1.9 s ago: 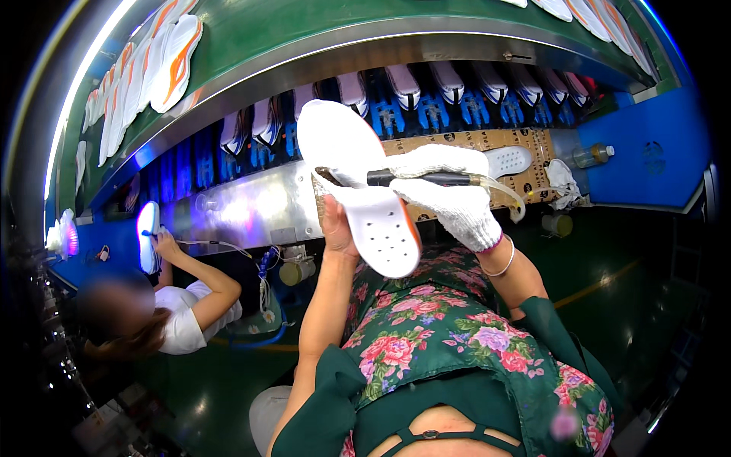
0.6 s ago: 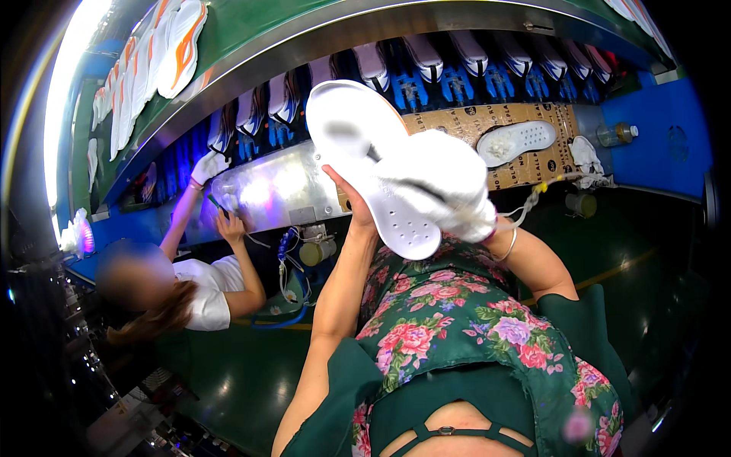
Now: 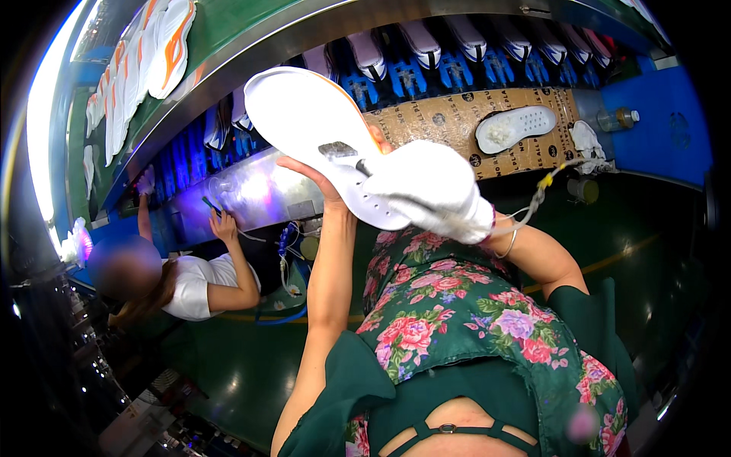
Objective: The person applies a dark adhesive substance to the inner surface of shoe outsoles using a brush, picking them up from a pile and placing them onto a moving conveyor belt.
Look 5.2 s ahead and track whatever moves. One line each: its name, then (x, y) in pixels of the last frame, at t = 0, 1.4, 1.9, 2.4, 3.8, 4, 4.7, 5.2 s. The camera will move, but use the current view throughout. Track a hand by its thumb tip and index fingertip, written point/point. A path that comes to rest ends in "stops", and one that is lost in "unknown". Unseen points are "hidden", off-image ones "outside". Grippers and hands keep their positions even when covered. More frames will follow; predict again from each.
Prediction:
glue brush with feed tube: (375, 174) (382, 202) (379, 222) (396, 206) (385, 157) (366, 118) (357, 156) (371, 150)
white and orange outsole: (327, 143) (360, 118) (393, 147) (389, 134) (360, 142) (367, 141) (349, 121) (340, 115)
left hand: (273, 163)/(357, 111) (292, 95)/(392, 87) (387, 93)/(416, 107) (377, 84)/(414, 101) (324, 180)/(372, 120) (343, 176)/(389, 124) (335, 155)/(377, 117) (315, 147)/(366, 99)
right hand: (391, 201)/(372, 190) (389, 227)/(370, 222) (391, 241)/(375, 241) (396, 214)/(389, 204) (402, 181)/(388, 167) (387, 164)/(366, 136) (374, 175)/(363, 157) (389, 178)/(377, 155)

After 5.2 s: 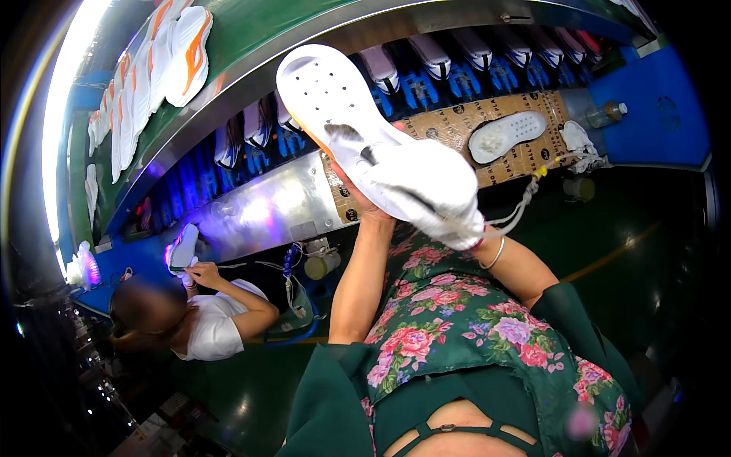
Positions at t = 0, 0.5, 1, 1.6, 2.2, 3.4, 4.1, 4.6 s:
glue brush with feed tube: (377, 161) (377, 207) (390, 194) (389, 223) (375, 218) (388, 214) (493, 175) (478, 182)
white and orange outsole: (346, 133) (336, 130) (338, 121) (348, 124) (381, 123) (354, 155) (308, 155) outside
left hand: (323, 164)/(370, 117) (313, 167)/(378, 118) (306, 162)/(386, 116) (280, 147)/(377, 113) (299, 125)/(382, 105) (308, 163)/(366, 141) (261, 180)/(336, 145) (272, 5)/outside
right hand: (395, 187)/(384, 165) (391, 215)/(382, 202) (403, 215)/(390, 203) (395, 233)/(390, 224) (389, 238)/(378, 234) (390, 223)/(378, 217) (505, 177)/(504, 166) (491, 185)/(491, 173)

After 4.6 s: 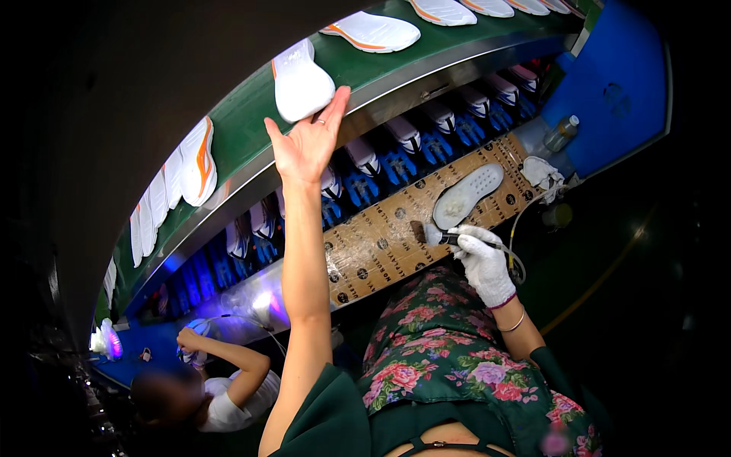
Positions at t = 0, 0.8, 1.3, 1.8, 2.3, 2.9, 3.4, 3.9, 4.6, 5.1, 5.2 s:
glue brush with feed tube: (453, 239) (444, 252) (411, 241) (340, 260) (332, 255) (341, 264) (346, 256) (351, 305) (356, 285) (361, 301) (359, 318)
white and orange outsole: (300, 80) (316, 67) stops
white and orange outsole: (198, 162) (198, 162) (217, 210) (298, 243) (328, 265) (348, 267) (342, 260) (310, 251) (302, 244) (317, 231) (325, 236)
left hand: (265, 118)/(316, 86) (323, 102)/(260, 79) (229, 257)/(217, 258) (318, 273)/(314, 238) (290, 276)/(333, 228) (314, 270)/(361, 226) (306, 270)/(338, 230) (292, 265)/(352, 245) (270, 252)/(328, 234) (270, 228)/(342, 208) (279, 222)/(344, 206)
right hand: (464, 238)/(463, 229) (451, 251)/(448, 242) (420, 238)/(414, 230) (351, 268)/(348, 256) (343, 265)/(339, 251) (358, 272)/(347, 264) (368, 275)/(348, 268) (373, 315)/(351, 313) (369, 306)/(354, 302) (368, 315)/(351, 313) (372, 327)/(360, 326)

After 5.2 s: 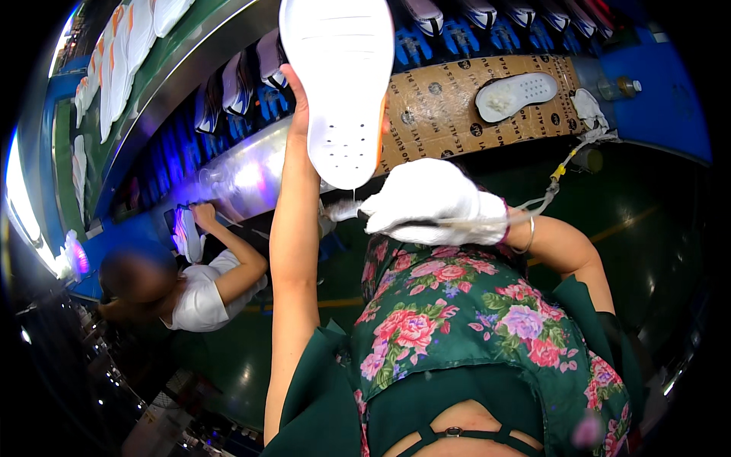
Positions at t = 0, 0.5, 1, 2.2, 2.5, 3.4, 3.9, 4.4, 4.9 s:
glue brush with feed tube: (375, 209) (378, 180) (392, 178) (386, 117) (382, 83) (381, 103) (361, 158) (383, 152) (383, 191)
white and orange outsole: (342, 86) (387, 97) (385, 103) (360, 122) (390, 121) (350, 93) (332, 85) (316, 87) (315, 84)
left hand: (274, 66)/(372, 54) (350, 54)/(397, 74) (361, 62)/(388, 76) (319, 149)/(373, 102) (359, 150)/(400, 106) (324, 118)/(363, 77) (309, 116)/(376, 71) (287, 128)/(358, 68) (276, 132)/(368, 80)
right hand: (389, 225)/(376, 221) (391, 201)/(379, 202) (401, 192)/(392, 189) (407, 142)/(395, 127) (403, 137)/(380, 101) (387, 130)/(379, 109) (379, 174)/(365, 159) (399, 177)/(385, 165) (397, 202)/(386, 197)

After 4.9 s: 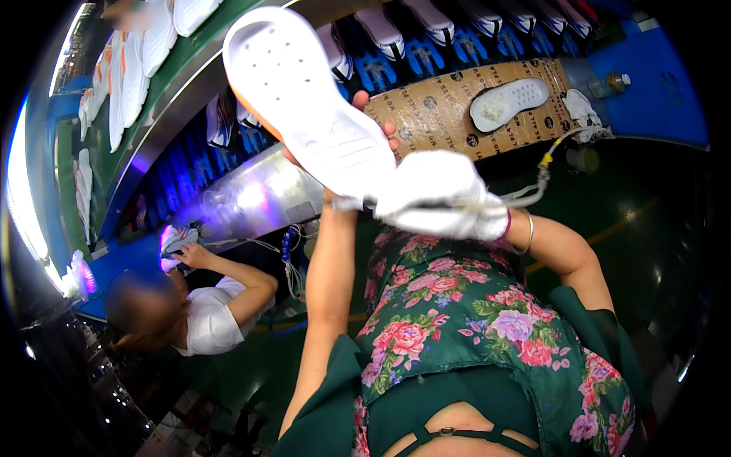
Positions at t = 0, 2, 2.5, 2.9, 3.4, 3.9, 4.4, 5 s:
glue brush with feed tube: (379, 206) (483, 122) (458, 143) (437, 122) (349, 184) (331, 140) (339, 136) (332, 223)
white and orange outsole: (311, 105) outside outside stops
white and orange outsole: (196, 13) (196, 13) (196, 13) (187, 44) (360, 215) (350, 173) (354, 176) (302, 155)
left hand: (277, 153)/(362, 99) outside outside (145, 127)/(134, 115) (288, 163)/(308, 154) (291, 185)/(361, 148) (300, 185)/(350, 140) (260, 189)/(325, 140)
right hand: (394, 215)/(382, 211) (496, 127)/(495, 114) (461, 145)/(458, 133) (449, 123)/(446, 112) (368, 190)/(357, 169) (352, 155)/(341, 136) (356, 160)/(340, 149) (358, 225)/(334, 220)

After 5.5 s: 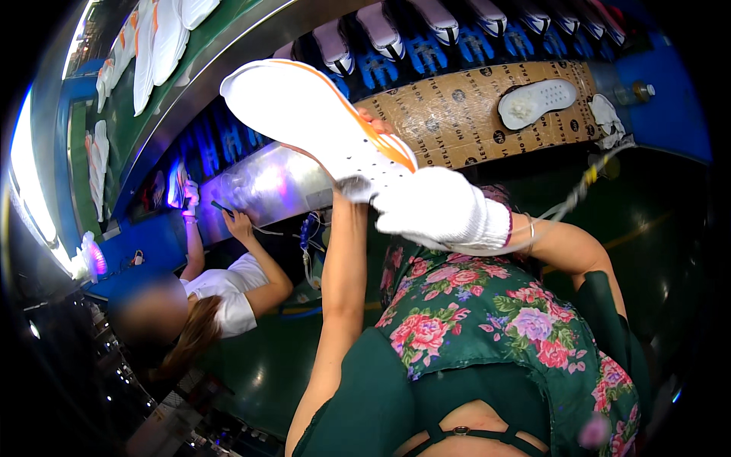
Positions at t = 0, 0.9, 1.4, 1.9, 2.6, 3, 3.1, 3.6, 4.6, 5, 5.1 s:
glue brush with feed tube: (386, 201) (399, 201) (404, 185) (438, 104) (416, 128) (405, 82) (396, 107) (403, 116) (397, 163) (402, 166) (396, 200)
white and orange outsole: (318, 123) (410, 124) (407, 134) (389, 126) (388, 123) (407, 123) (407, 123) (385, 105) (347, 94) (350, 90) (349, 87)
left hand: (290, 141)/(357, 116) (361, 89)/(412, 96) (406, 92)/(411, 105) (390, 114)/(413, 97) (347, 153)/(398, 116) (376, 151)/(411, 106) (378, 150)/(413, 106) (377, 138)/(415, 95) (314, 127)/(374, 73) (300, 132)/(392, 73) (295, 134)/(382, 74)
right hand: (398, 221)/(383, 216) (411, 223)/(394, 224) (421, 202)/(410, 201) (451, 112)/(443, 98) (436, 150)/(426, 132) (424, 148)/(413, 97) (420, 153)/(409, 111) (420, 151)/(414, 118) (416, 189)/(403, 163) (412, 198)/(398, 181) (407, 218)/(392, 208)

